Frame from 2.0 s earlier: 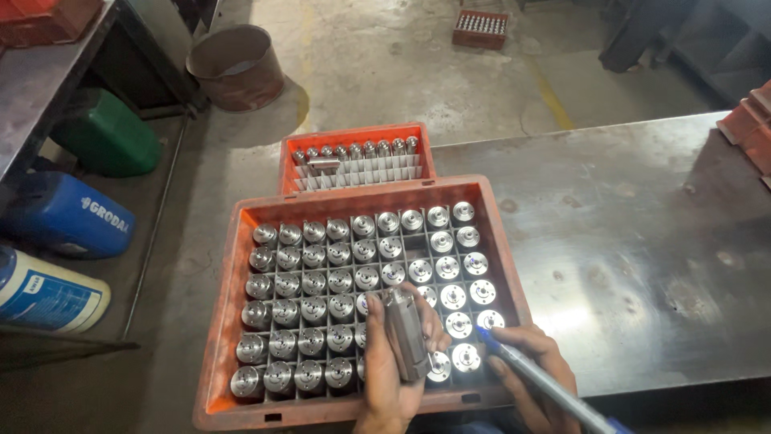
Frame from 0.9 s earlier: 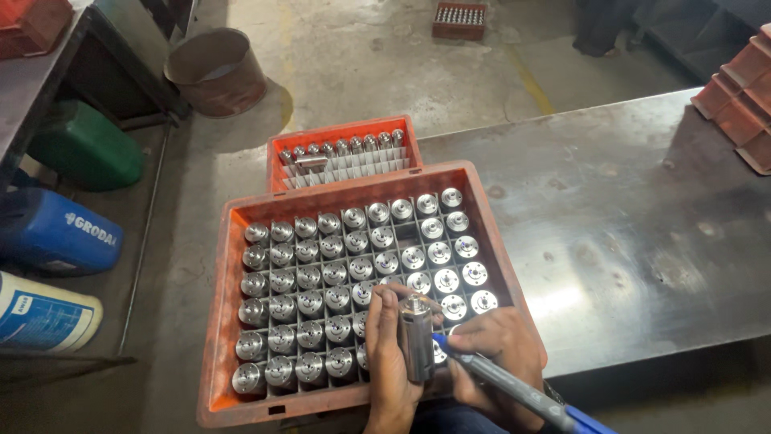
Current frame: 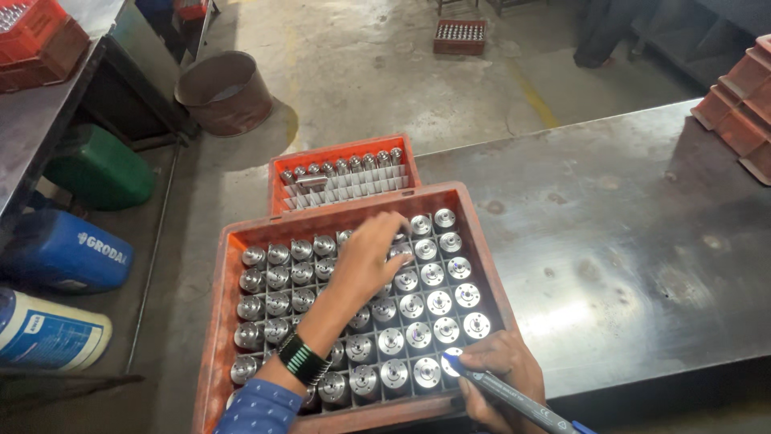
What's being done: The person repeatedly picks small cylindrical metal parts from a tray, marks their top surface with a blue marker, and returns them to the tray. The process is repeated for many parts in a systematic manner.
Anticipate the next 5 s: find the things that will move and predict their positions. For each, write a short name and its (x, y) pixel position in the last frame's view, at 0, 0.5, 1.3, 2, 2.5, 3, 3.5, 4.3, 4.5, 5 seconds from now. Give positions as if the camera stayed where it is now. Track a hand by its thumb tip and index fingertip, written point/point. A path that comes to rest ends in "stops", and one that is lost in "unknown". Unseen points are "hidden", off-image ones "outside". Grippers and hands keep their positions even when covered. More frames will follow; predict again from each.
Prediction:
blue marker pen: (518, 400) (512, 400) (518, 410) (472, 415) (491, 416) (506, 397) (502, 399) (490, 413) (469, 429) (492, 411)
cylindrical metal part: hidden hidden (394, 351) (398, 359) (395, 350) (374, 255) stops
cylindrical metal part: (349, 264) (349, 264) (349, 264) (349, 264) (349, 264) hidden hidden (393, 364) (393, 363) (401, 364)
left hand: (410, 261)/(401, 232) (378, 264)/(381, 240) (369, 316)/(397, 307) (380, 320)/(404, 314) (387, 314)/(392, 304) (387, 254)/(374, 227) (353, 238)/(346, 216) (380, 332)/(392, 322) (380, 331)/(392, 321) (364, 321)/(395, 318)
right hand: (463, 377)/(471, 357) (461, 377)/(470, 358) (458, 389)/(461, 366) (432, 386)/(438, 371) (448, 396)/(448, 372) (460, 376)/(465, 356) (459, 376)/(461, 357) (437, 388)/(439, 368) (432, 401)/(433, 384) (440, 388)/(441, 370)

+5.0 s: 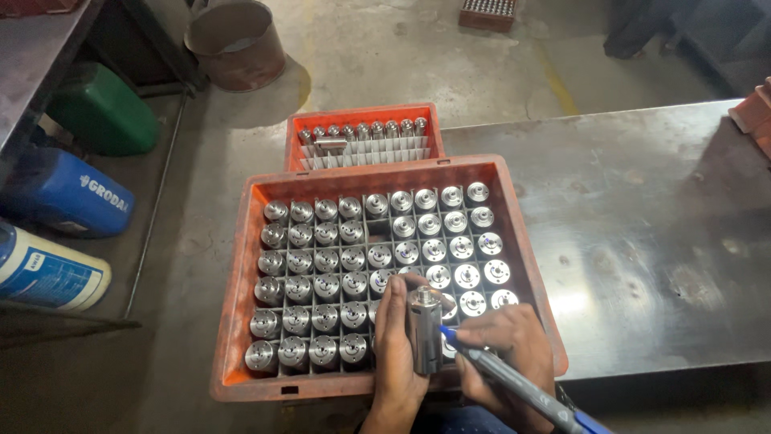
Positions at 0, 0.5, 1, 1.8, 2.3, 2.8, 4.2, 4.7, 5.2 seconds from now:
blue marker pen: (520, 386) (561, 375) (553, 370) (550, 365) (550, 367) (539, 353) (511, 383) (537, 371) (533, 363)
cylindrical metal part: (425, 332) (406, 307) (434, 319) (376, 222) stops
cylindrical metal part: (352, 231) (352, 231) (352, 231) hidden hidden (311, 248) (418, 330) (357, 216) (351, 219)
left hand: (391, 285)/(421, 286) (368, 284)/(409, 271) (417, 289)/(425, 275) (386, 226)/(376, 197) (363, 239)/(359, 203) (269, 236)/(321, 207) (388, 289)/(413, 288) (380, 227)/(349, 205) (373, 217)/(355, 194)
right hand: (465, 359)/(472, 341) (493, 348)/(499, 327) (500, 347)/(513, 324) (495, 345)/(507, 324) (495, 342)/(503, 321) (493, 339)/(502, 321) (460, 358)/(469, 340) (488, 346)/(496, 327) (486, 340)/(496, 321)

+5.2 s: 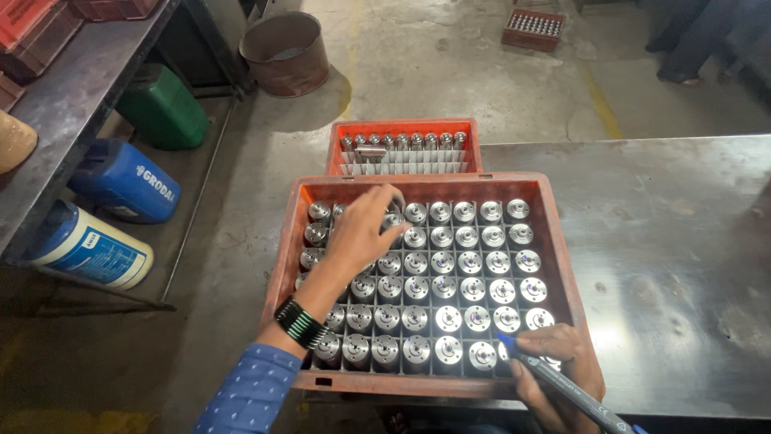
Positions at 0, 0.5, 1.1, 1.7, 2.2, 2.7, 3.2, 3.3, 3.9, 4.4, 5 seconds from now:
blue marker pen: (569, 389) (573, 390) (574, 388) (492, 409) (494, 411) (525, 392) stops
cylindrical metal part: hidden hidden (394, 322) (414, 346) (416, 341) (381, 252) (363, 233) stops
cylindrical metal part: (340, 236) (340, 236) (340, 236) (340, 236) (340, 236) hidden hidden hidden hidden hidden (383, 307)
left hand: (411, 226)/(395, 202) (371, 242)/(375, 214) (377, 289)/(398, 296) (404, 310)/(423, 302) (394, 296)/(414, 295) (393, 254)/(375, 235) (366, 237)/(365, 207) (359, 226)/(353, 197) (357, 225)/(355, 205) (351, 232)/(351, 208) (357, 272)/(394, 271)
right hand: (519, 360)/(532, 342) (516, 355)/(533, 338) (522, 357)/(535, 339) (449, 378)/(454, 361) (448, 378)/(456, 366) (479, 371)/(483, 347) (476, 369)/(483, 349) stops

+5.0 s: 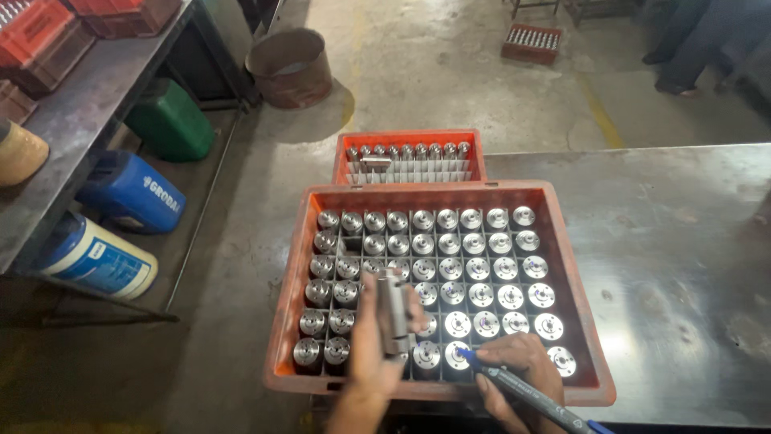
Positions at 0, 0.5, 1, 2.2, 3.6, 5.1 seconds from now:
blue marker pen: (532, 397) (506, 396) (485, 410) (488, 393) (504, 417) (582, 405)
cylindrical metal part: (393, 313) (421, 344) (417, 342) (348, 245) stops
cylindrical metal part: (324, 242) (324, 242) (324, 242) hidden (427, 343) (430, 328)
left hand: (367, 278)/(402, 278) (407, 316)/(419, 303) (390, 306)/(415, 301) (332, 245)/(330, 223) (416, 312)/(430, 304) (411, 293)/(421, 285)
right hand: (483, 374)/(487, 354) (460, 377)/(466, 357) (448, 380)/(458, 369) (460, 376)/(472, 363) (468, 387)/(471, 369) (506, 368)/(515, 347)

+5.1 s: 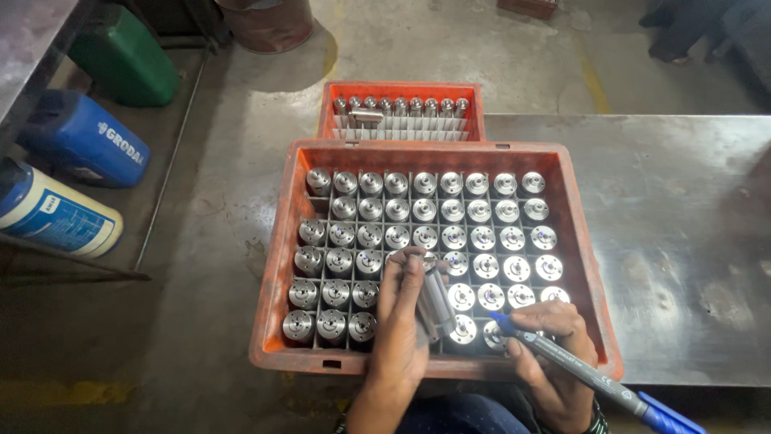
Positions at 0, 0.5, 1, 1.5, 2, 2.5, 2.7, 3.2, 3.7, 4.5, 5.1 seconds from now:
blue marker pen: (590, 377) (572, 366) (564, 358) (562, 356) (554, 385) (525, 384) (500, 388) (518, 381) (538, 368) (531, 368) (540, 372)
cylindrical metal part: (432, 298) (309, 196) (313, 200) stops
cylindrical metal part: (311, 231) (311, 231) (303, 212) (291, 182) (432, 323) (426, 315) (423, 320) (415, 311) (318, 217) (316, 225) (315, 231)
cylindrical metal part: (341, 234) (341, 234) (341, 234) (341, 234) (341, 234) (341, 234) (341, 234) (341, 234) (341, 234) (372, 255) (401, 275)
left hand: (415, 261)/(423, 252) (325, 207)/(311, 175) (327, 246)/(322, 212) (263, 192)/(242, 150) (418, 281)/(424, 275) (402, 277)/(426, 277) (400, 277)/(426, 279) (399, 271)/(403, 260) (326, 224)/(321, 196) (357, 242)/(344, 213) (386, 255)/(408, 239)
right hand: (512, 338)/(523, 318) (509, 337)/(522, 315) (512, 335)/(524, 314) (511, 336)/(522, 313) (492, 362)/(501, 336) (475, 360)/(482, 342) (459, 361)/(465, 347) (472, 360)/(479, 341) (490, 349)/(498, 325) stops

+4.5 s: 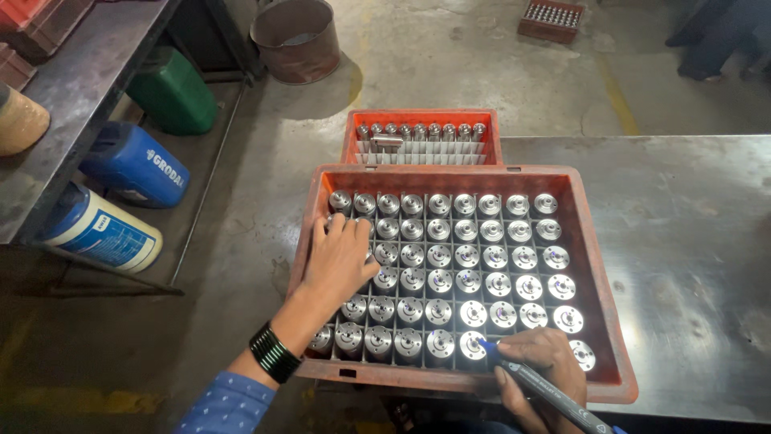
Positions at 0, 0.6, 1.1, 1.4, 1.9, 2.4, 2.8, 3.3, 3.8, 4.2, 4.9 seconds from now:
blue marker pen: (545, 391) (554, 395) (559, 404) (560, 408) (569, 413) (583, 407) (585, 402) (584, 403) (576, 396) (578, 409) (545, 403)
cylindrical metal part: (388, 273) (415, 292) (458, 337) (457, 333) (456, 336) (352, 242) hidden hidden hidden (362, 252) (362, 252)
cylindrical metal part: (385, 253) (385, 253) (385, 253) (385, 253) (385, 253) (385, 253) (385, 253) (375, 239) (357, 217) (448, 325) (462, 336)
left hand: (375, 261)/(363, 233) (399, 272)/(422, 258) (448, 306)/(468, 297) (438, 294)/(469, 288) (427, 286)/(458, 293) (367, 250)/(347, 221) (377, 251)/(375, 221) (399, 265)/(394, 231) (329, 214)/(338, 178) (422, 290)/(445, 284) (441, 293)/(465, 292)
right hand: (504, 368)/(509, 348) (507, 372)/(514, 350) (502, 372)/(510, 345) (501, 378)/(510, 356) (500, 373)/(507, 354) (515, 369)/(525, 350) (515, 366)/(525, 347) (514, 364)/(524, 345) (517, 367)/(523, 347) (511, 380)/(521, 359) (494, 373)/(506, 360)

